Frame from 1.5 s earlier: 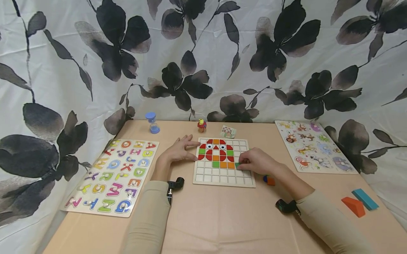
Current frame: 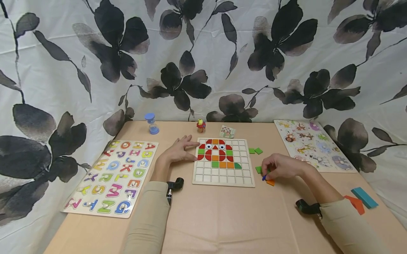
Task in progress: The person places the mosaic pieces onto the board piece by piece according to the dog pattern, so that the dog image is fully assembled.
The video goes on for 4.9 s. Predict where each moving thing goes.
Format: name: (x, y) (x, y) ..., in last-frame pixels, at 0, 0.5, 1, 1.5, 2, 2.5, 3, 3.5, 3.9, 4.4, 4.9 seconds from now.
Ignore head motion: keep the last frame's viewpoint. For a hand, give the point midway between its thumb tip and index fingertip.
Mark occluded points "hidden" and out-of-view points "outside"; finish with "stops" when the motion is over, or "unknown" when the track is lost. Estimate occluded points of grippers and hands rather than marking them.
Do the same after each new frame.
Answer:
blue curved tile: (264, 178) (245, 165) stops
green square tile: (259, 169) (259, 169) (259, 169) (259, 169) (259, 169) (260, 170) (255, 163) (218, 170) stops
right hand: (264, 178) (246, 166) (245, 170) (244, 169) (248, 165) (261, 169) (254, 165) (216, 172) (213, 175) (213, 175) (253, 160)

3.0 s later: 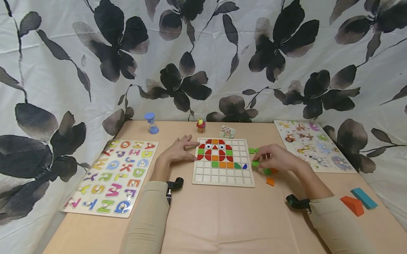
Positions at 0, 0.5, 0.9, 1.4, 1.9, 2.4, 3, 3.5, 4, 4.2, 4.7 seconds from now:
green square tile: (255, 164) (217, 170) stops
orange square tile: (274, 171) (274, 171) (274, 171) (274, 171) (274, 171) (273, 170) (268, 161) (232, 163) (222, 170) stops
right hand: (254, 165) (216, 172) (213, 175) (213, 175) (253, 161) (271, 171) (267, 160) (232, 160) (221, 169) stops

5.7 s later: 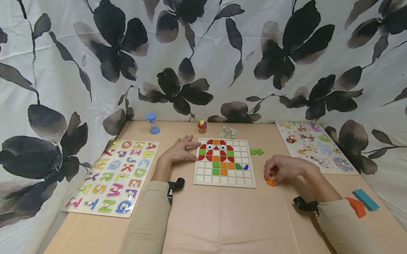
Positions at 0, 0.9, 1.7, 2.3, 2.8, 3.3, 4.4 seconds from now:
orange square tile: (271, 182) (238, 162) (231, 172) stops
green square tile: (259, 152) (259, 152) (259, 152) (259, 152) (259, 152) (257, 150) (239, 174)
right hand: (270, 183) (238, 161) (230, 173) (240, 153) (259, 152) (259, 151) (239, 178)

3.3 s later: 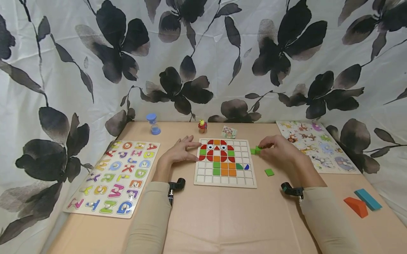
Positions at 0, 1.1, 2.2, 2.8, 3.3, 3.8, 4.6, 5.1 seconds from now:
green square tile: (258, 150) (240, 173) stops
green square tile: (269, 172) (269, 172) (268, 170) (244, 151) (221, 172) (217, 179) stops
right hand: (260, 151) (240, 177) (267, 171) (245, 150) (220, 170) (213, 178) (244, 145) (252, 152)

